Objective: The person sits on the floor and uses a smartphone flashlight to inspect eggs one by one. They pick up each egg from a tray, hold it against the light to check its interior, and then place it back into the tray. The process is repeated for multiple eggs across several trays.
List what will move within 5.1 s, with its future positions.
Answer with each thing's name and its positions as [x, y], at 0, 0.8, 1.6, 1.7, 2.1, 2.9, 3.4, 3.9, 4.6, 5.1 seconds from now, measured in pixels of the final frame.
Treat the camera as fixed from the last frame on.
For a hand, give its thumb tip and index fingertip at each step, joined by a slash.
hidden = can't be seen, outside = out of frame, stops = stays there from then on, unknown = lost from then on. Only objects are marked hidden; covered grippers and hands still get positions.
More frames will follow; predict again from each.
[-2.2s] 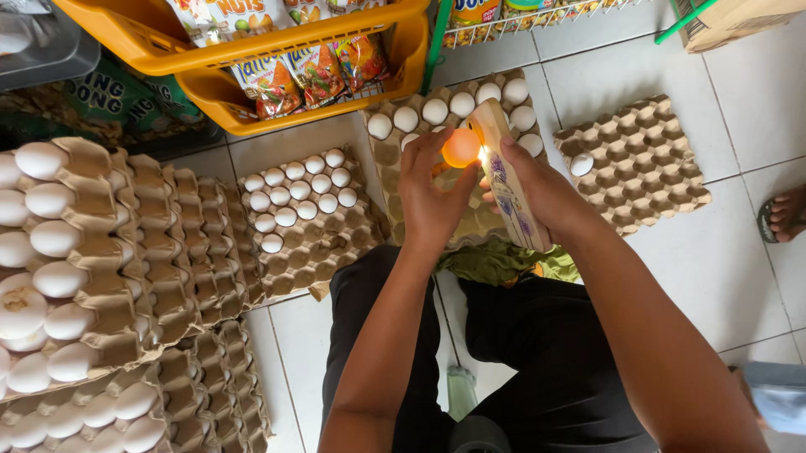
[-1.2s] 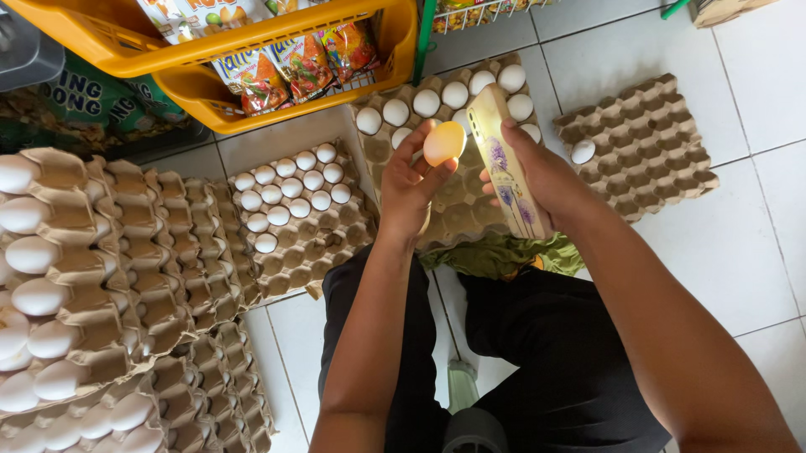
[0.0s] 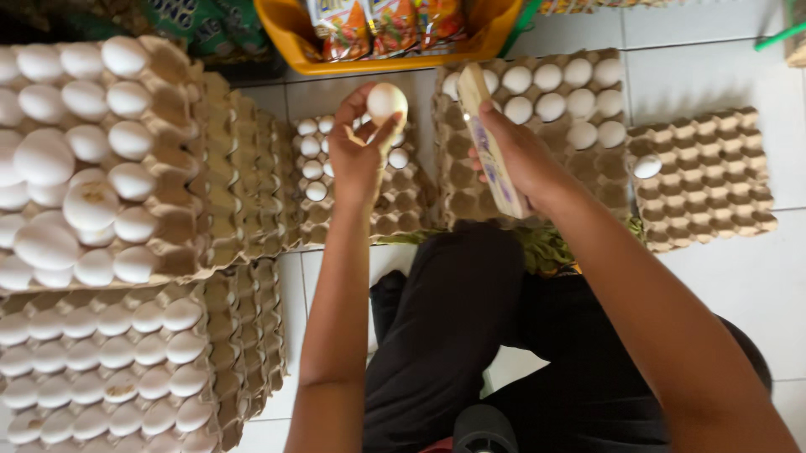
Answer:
smartphone in floral case: [492, 143] [357, 191] [356, 194] [362, 189] [448, 146] [536, 149] [567, 145] [627, 180] [628, 194] [628, 193]
white egg: [385, 102] [336, 193] [340, 196] [338, 196] [340, 188] stops
white egg: [518, 109] [518, 109] [518, 109] [518, 109] [518, 109] [483, 115] [522, 97] [578, 140] [589, 153] [593, 159]
left hand: [399, 118]/[376, 89] [346, 196]/[328, 190] [348, 202]/[323, 191] [343, 196]/[325, 185] [377, 127]/[359, 110] [479, 127]/[480, 100] [520, 117]/[523, 70] [585, 169]/[575, 112] [584, 179]/[588, 131] [591, 183]/[590, 143]
right hand: [488, 106]/[472, 127] [337, 168]/[351, 193] [338, 175]/[351, 196] [344, 166]/[357, 193] [449, 109]/[432, 134] [551, 112]/[522, 135] [585, 106]/[555, 134] [664, 135]/[599, 156] [659, 155]/[591, 175] [661, 159]/[593, 182]

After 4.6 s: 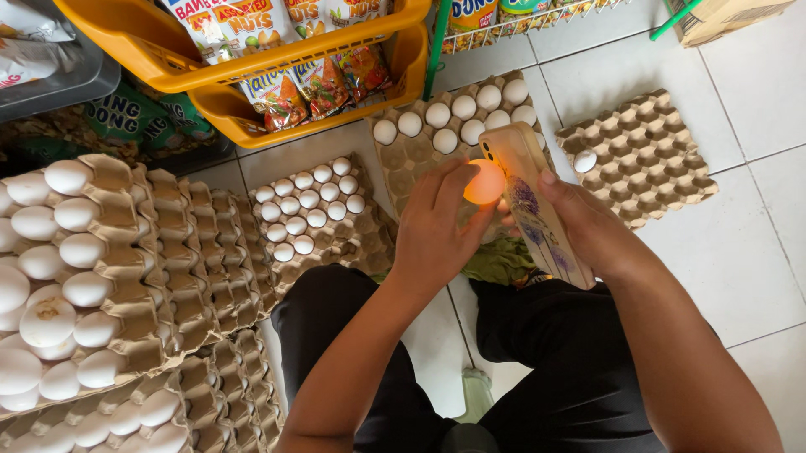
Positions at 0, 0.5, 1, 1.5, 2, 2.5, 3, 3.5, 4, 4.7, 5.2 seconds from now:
smartphone in floral case: [535, 206] [535, 205] [537, 206] [534, 206] [506, 186] [345, 199] [341, 226] [350, 235] [348, 219] [494, 172] [497, 173]
white egg: [484, 182] [485, 188] [478, 184] [481, 184] [443, 175] [250, 202] [312, 237] [325, 240] stops
left hand: [488, 205]/[472, 167] [491, 209]/[474, 178] [483, 207]/[469, 173] [486, 207]/[472, 174] [463, 188]/[442, 147] [287, 200]/[255, 179] [333, 237]/[314, 235] [343, 240]/[327, 245] [335, 240]/[313, 231] [450, 144]/[435, 119] [448, 155]/[442, 131]
right hand: [544, 171]/[505, 194] [548, 173]/[509, 199] [545, 174]/[508, 197] [541, 175]/[506, 199] [507, 147]/[477, 173] [320, 171]/[330, 198] [318, 210]/[332, 225] [328, 224]/[344, 236] [322, 202]/[341, 222] [497, 131]/[476, 161] [505, 139]/[483, 169]

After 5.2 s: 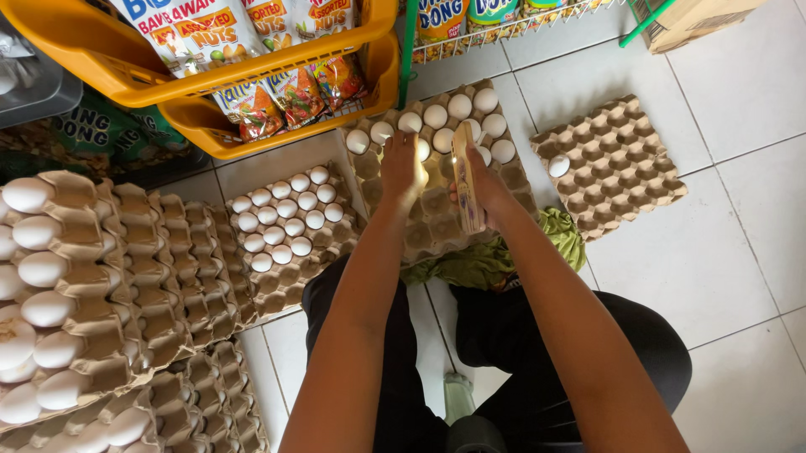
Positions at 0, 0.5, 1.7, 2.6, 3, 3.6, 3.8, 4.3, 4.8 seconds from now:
smartphone in floral case: [467, 179] [477, 174] [498, 189] [520, 176] [502, 183] [503, 185] [503, 185] [494, 182] [369, 215]
white egg: [419, 148] [424, 141] [448, 162] [436, 161] [447, 163] [454, 166] [456, 166] [443, 163] [274, 213]
left hand: [421, 161]/[414, 138] [431, 151]/[419, 120] [467, 181]/[442, 141] [451, 179]/[427, 144] [461, 181]/[442, 140] [466, 184]/[450, 146] [465, 183]/[451, 147] [454, 181]/[440, 144] [296, 221]/[265, 194]
right hand: [473, 145]/[454, 175] [474, 138]/[461, 165] [511, 147]/[476, 167] [523, 135]/[501, 163] [501, 145]/[481, 183] [500, 148]/[480, 176] [501, 148]/[479, 175] [490, 145]/[470, 173] [355, 185]/[354, 209]

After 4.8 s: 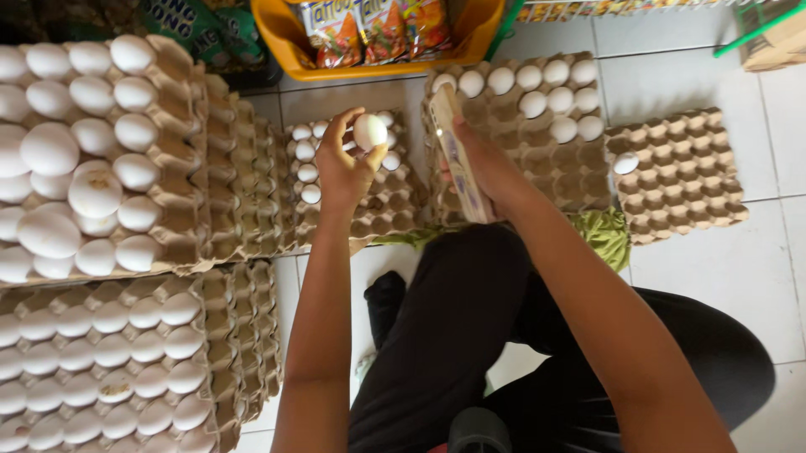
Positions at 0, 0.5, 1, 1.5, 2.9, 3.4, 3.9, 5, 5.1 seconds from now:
smartphone in floral case: [458, 156] [387, 178] [399, 192] [397, 189] [590, 154] [595, 149] [595, 147] [582, 146] [569, 144]
white egg: [369, 131] [366, 180] [380, 189] [380, 185] [368, 180] stops
white egg: [563, 130] [563, 130] [563, 130] [563, 130] [550, 132] [554, 121] [557, 121] [540, 118] [518, 114]
left hand: [383, 146]/[362, 111] [373, 185]/[361, 167] [387, 194]/[370, 192] [385, 196]/[374, 179] [545, 143]/[549, 123] [566, 130]/[557, 100] [569, 140]/[554, 94] [552, 137]/[537, 95] [532, 130]/[510, 92]
right hand: [460, 119]/[440, 150] [375, 152]/[380, 176] [389, 168]/[393, 188] [388, 165]/[389, 185] [608, 120]/[575, 152] [614, 112]/[580, 144] [609, 105]/[570, 141] [596, 104]/[558, 130] [585, 101]/[547, 130]

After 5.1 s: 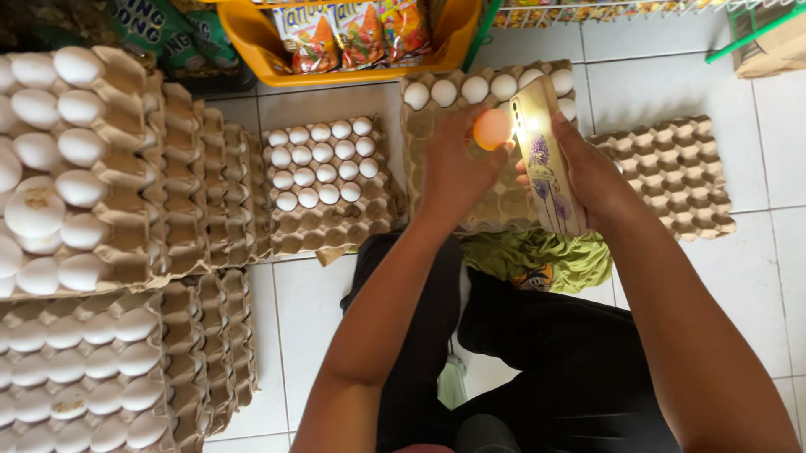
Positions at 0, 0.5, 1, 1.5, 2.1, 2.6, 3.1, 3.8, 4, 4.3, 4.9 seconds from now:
smartphone in floral case: [547, 159] [412, 175] [390, 191] [395, 198] [393, 197] [412, 169] [572, 167] [586, 178] [586, 176] [597, 164] [553, 162]
white egg: [492, 128] [339, 151] [363, 186] [378, 194] [373, 192] stops
white egg: [570, 141] [570, 141] [570, 141] [570, 141] [570, 141] [570, 141] [567, 142] [562, 143] [562, 142] [563, 124] [502, 136]
left hand: [507, 145]/[484, 106] [351, 166]/[330, 133] [369, 190]/[360, 179] [384, 197]/[367, 189] [379, 199]/[361, 184] [360, 141]/[356, 135] [541, 114]/[536, 92] [552, 156]/[562, 130] [555, 155]/[566, 130] [559, 140]/[564, 104] [516, 152]/[500, 114]
right hand: [560, 115]/[525, 143] [404, 141]/[398, 167] [370, 166]/[384, 194] [380, 172]/[392, 200] [378, 171]/[390, 197] [410, 132]/[403, 158] [591, 128]/[558, 157] [610, 143]/[573, 172] [610, 141]/[571, 171] [621, 127]/[585, 156] [564, 120]/[530, 159]

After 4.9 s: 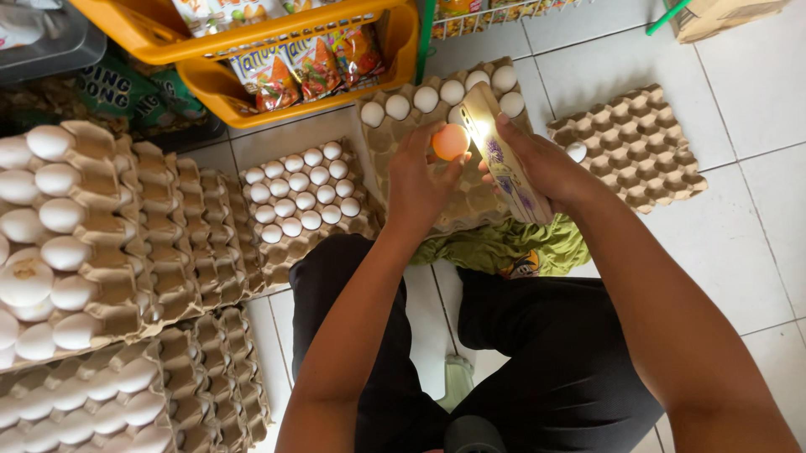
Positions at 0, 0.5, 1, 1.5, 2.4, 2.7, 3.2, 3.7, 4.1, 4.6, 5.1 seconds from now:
smartphone in floral case: [505, 156] [498, 159] [497, 160] [499, 162] [335, 206] [301, 240] [311, 252] [308, 256] [301, 237] [450, 152] [511, 166]
white egg: [451, 141] [449, 145] [450, 146] [453, 147] [251, 206] [266, 239] [283, 256] [289, 258] [281, 258] stops
left hand: [466, 154]/[444, 121] [463, 160]/[440, 128] [462, 163]/[443, 126] [465, 163]/[447, 127] [263, 208]/[232, 195] [276, 244]/[251, 233] [292, 257]/[271, 252] [295, 259]/[279, 253] [283, 261]/[266, 254] [356, 135]/[334, 114] [469, 125]/[457, 103]
right hand: [504, 117]/[486, 156] [494, 121]/[475, 156] [492, 127]/[475, 152] [492, 129]/[478, 154] [310, 185]/[326, 212] [274, 224]/[294, 241] [285, 241]/[305, 243] [282, 245]/[303, 251] [276, 220]/[293, 234] [440, 119]/[439, 145] [515, 130]/[495, 159]

